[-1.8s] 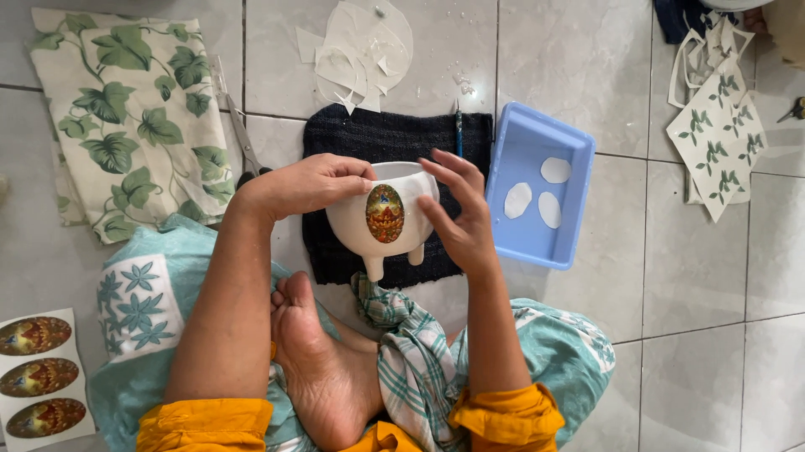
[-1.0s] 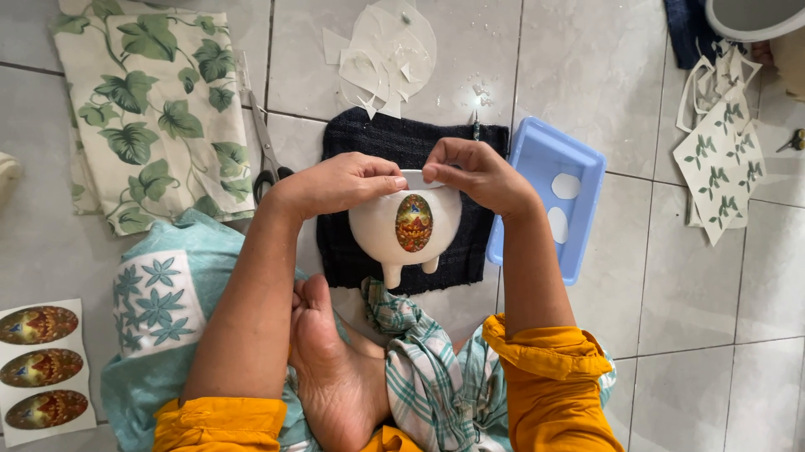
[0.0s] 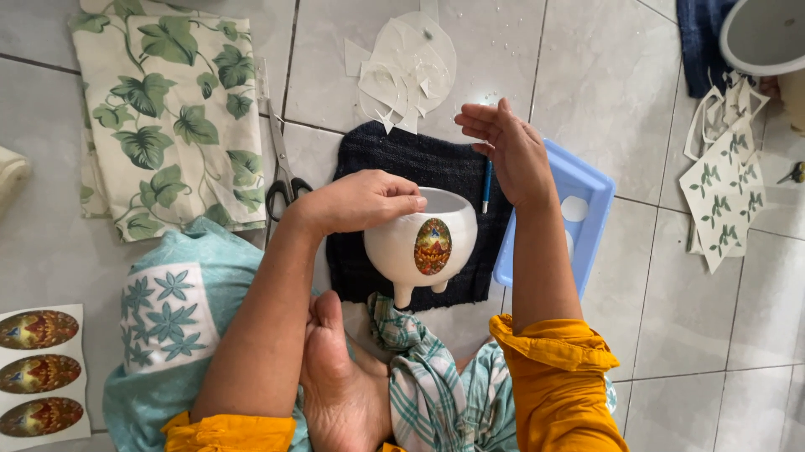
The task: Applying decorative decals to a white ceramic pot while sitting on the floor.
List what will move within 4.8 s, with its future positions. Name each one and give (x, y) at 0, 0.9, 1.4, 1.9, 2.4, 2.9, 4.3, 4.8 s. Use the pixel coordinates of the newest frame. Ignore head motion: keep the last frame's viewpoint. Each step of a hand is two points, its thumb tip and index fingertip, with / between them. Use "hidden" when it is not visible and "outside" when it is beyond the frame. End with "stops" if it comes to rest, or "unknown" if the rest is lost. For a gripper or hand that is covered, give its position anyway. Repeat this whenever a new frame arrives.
white footed ceramic pot with oval decals: (421, 239) (416, 227) (416, 221) (416, 222) (422, 227) (420, 228) (426, 233) (428, 233)
left hand: (420, 207)/(418, 220) (421, 196)/(416, 215) (421, 196)/(412, 217) (424, 194)/(412, 212) (430, 196)/(416, 214) (429, 195)/(417, 213) stops
right hand: (508, 101)/(468, 107) (485, 92)/(486, 93) (479, 89)/(490, 97) (517, 70)/(549, 73) (472, 104)/(476, 109) (548, 74)/(512, 74) (596, 235)/(596, 223) (595, 223)/(591, 209)

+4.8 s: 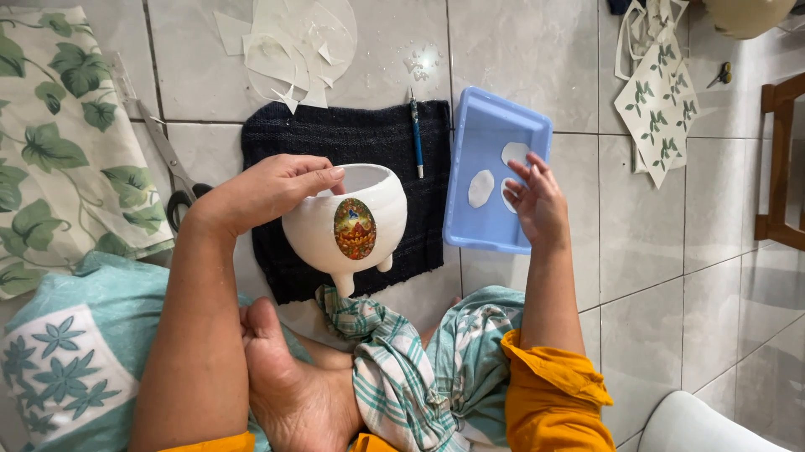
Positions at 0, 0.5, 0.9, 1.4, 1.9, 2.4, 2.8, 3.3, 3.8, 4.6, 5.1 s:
white footed ceramic pot with oval decals: (346, 221) (344, 225) (344, 221) (346, 222) (369, 232) (384, 221) (385, 225) (365, 213) (367, 212) (378, 217) (371, 214)
white oval paper piece: (509, 195) (509, 195) (509, 195) (509, 195) (509, 195) (509, 195) (509, 195) (509, 195) (503, 182) (408, 299) (384, 300)
left hand: (339, 172)/(337, 198) (341, 182)/(332, 208) (341, 180)/(334, 208) (340, 175)/(340, 199) (346, 188)/(357, 193) (390, 267)/(333, 221) (400, 264)/(320, 230) (364, 256)/(325, 228) (371, 260)/(326, 230) (385, 272)/(336, 242) (376, 268)/(357, 244)
right hand: (539, 168)/(534, 154) (512, 98)/(510, 95) (516, 113)/(516, 108) (535, 161)/(537, 151) (430, 248)/(434, 207) (412, 254)/(440, 205) (416, 264)/(440, 216) (481, 176)/(503, 178) (484, 180)/(501, 182) (408, 248)/(417, 238) (390, 240)/(409, 225)

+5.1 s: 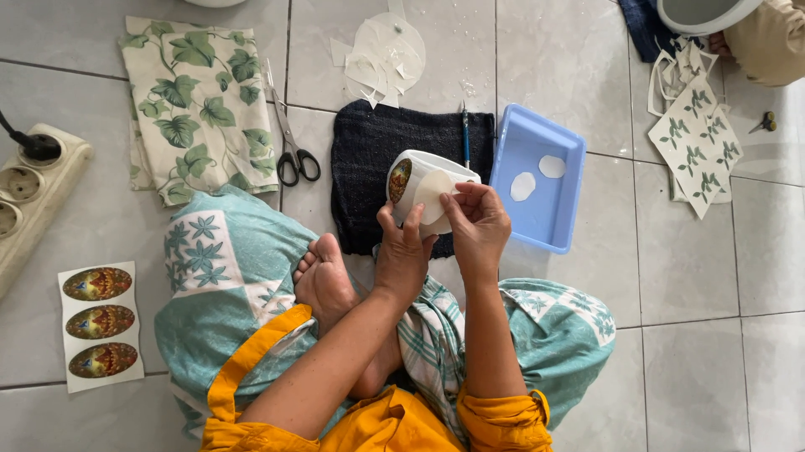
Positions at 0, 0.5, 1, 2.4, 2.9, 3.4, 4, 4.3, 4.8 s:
white footed ceramic pot with oval decals: (430, 190) (429, 188) (443, 193) (432, 192) (429, 193) (434, 190) (447, 191) (445, 184) (433, 184)
white oval paper piece: (431, 197) (432, 191) (441, 187) (447, 204) (441, 202) (442, 196) (444, 170) (448, 162) (437, 162)
white oval paper piece: (552, 166) (552, 166) (552, 166) (552, 166) (552, 166) (552, 166) (543, 189) (542, 195) (480, 186)
left hand: (431, 237)/(418, 207) (431, 234)/(422, 198) (442, 235)/(416, 194) (435, 240)/(433, 217) (433, 239)/(434, 210) (432, 243)/(429, 209) (432, 230)/(417, 182) (431, 219)/(411, 174) (418, 222)/(401, 180)
right hand: (441, 193)/(456, 186) (434, 194)/(443, 166) (555, 201)/(560, 199) (446, 186)/(445, 178) (434, 178)/(436, 180) (444, 169)/(452, 156) (539, 194)/(558, 182) (556, 196)/(558, 192) (493, 199)/(495, 194)

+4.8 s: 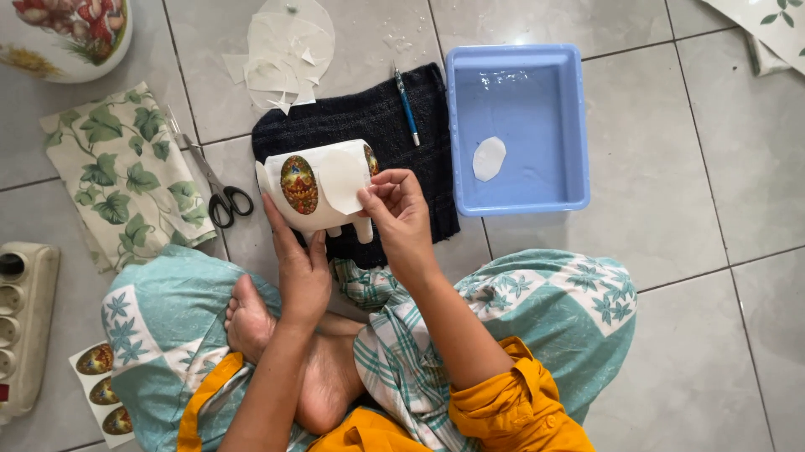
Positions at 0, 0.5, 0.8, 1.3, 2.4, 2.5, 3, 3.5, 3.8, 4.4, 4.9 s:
white footed ceramic pot with oval decals: (317, 187) (322, 189) (325, 188) (326, 189) (321, 199) (318, 197) (320, 201) (317, 202) (319, 202) (297, 214) (288, 222)
white oval paper piece: (262, 180) (260, 184) (259, 183) (262, 184) (345, 199) (341, 198) hidden hidden hidden (304, 226) (321, 223)
white oval paper piece: (343, 181) (349, 184) (352, 183) (352, 184) hidden hidden (342, 184) (325, 201) (325, 208) (334, 208) hidden
left hand: (318, 232)/(266, 200) (322, 233)/(269, 203) (325, 235)/(269, 204) (331, 236)/(273, 204) (335, 257)/(324, 223) (327, 259)/(313, 222) (311, 168)/(324, 141) (272, 169)/(296, 180) (272, 173)/(295, 191) (273, 206)/(299, 180) (285, 193)/(306, 187)
right hand: (362, 191)/(373, 180) (363, 195)/(367, 168) (367, 192)/(373, 166) (370, 188)/(384, 180) (371, 196)/(375, 171) (370, 195)/(373, 173) (360, 196)/(356, 179) (420, 169)/(422, 157) (396, 176)/(395, 168) (373, 201)/(371, 188) (320, 220)/(330, 205)

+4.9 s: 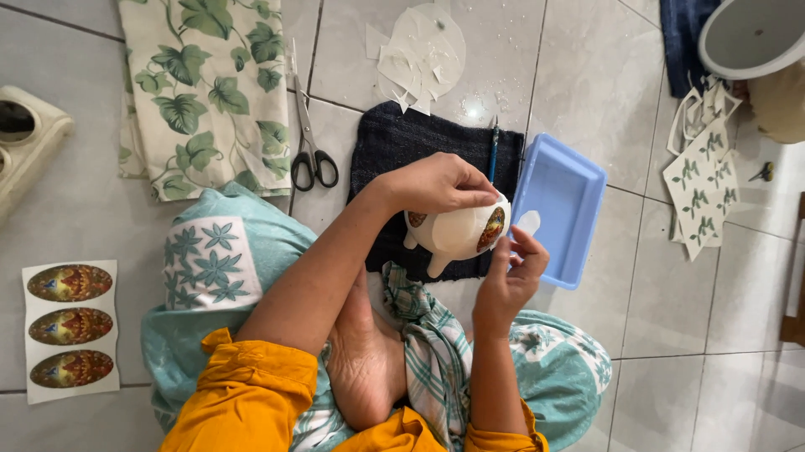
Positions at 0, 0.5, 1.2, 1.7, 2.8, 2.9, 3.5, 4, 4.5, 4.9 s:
white footed ceramic pot with oval decals: (458, 223) (448, 221) (439, 214) (437, 212) (442, 212) (446, 213) (443, 207) (439, 205) stops
white oval paper piece: (454, 230) (438, 222) (461, 244) hidden (408, 97) stops
left hand: (490, 203)/(492, 202) (468, 171)/(471, 197) (449, 172)/(444, 191) (451, 190)/(449, 199) (451, 186)/(465, 197) (459, 182)/(457, 196) (458, 187)/(444, 199) (454, 189)/(444, 200) (455, 199)/(442, 203) (451, 208)/(445, 202)
right hand: (504, 238)/(514, 228) (473, 209)/(490, 197) (471, 232)/(484, 240) (518, 105)/(525, 94) (459, 221)/(474, 185) (484, 229)/(499, 188) (490, 223)/(500, 189) (459, 213)/(469, 183) (457, 215)/(466, 184) (451, 218)/(466, 186)

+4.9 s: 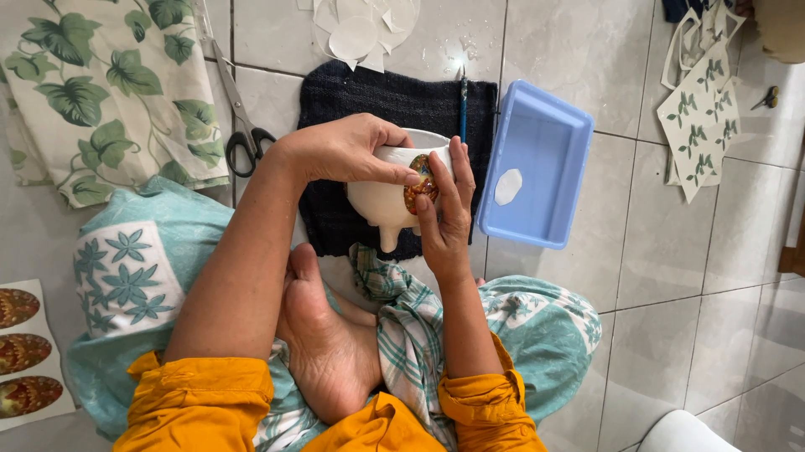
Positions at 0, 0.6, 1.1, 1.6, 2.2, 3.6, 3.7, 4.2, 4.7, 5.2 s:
white footed ceramic pot with oval decals: (399, 182) (398, 192) (395, 200) (397, 196) (397, 193) (382, 189) (383, 189) (382, 188) (380, 190) (376, 187)
white oval paper piece: (508, 186) (508, 186) (508, 186) (508, 186) (508, 186) (411, 189) (411, 188) (411, 182) (418, 185) (423, 185)
left hand: (416, 184)/(409, 175) (444, 124)/(427, 192) (409, 179)/(422, 189) (407, 163)/(425, 161) (420, 185)/(406, 187) (365, 186)/(375, 172) (368, 185)/(377, 173) (366, 185)/(373, 173) (370, 190)/(376, 171) (364, 189)/(380, 172)
right hand: (417, 194)/(433, 154) (478, 212)/(461, 174) (424, 225)/(438, 181) (419, 219)/(430, 176) (412, 219)/(434, 173) (417, 199)/(439, 169) (414, 202)/(430, 162) (420, 194)/(427, 157) (446, 89)/(443, 73) (365, 67)/(381, 29)

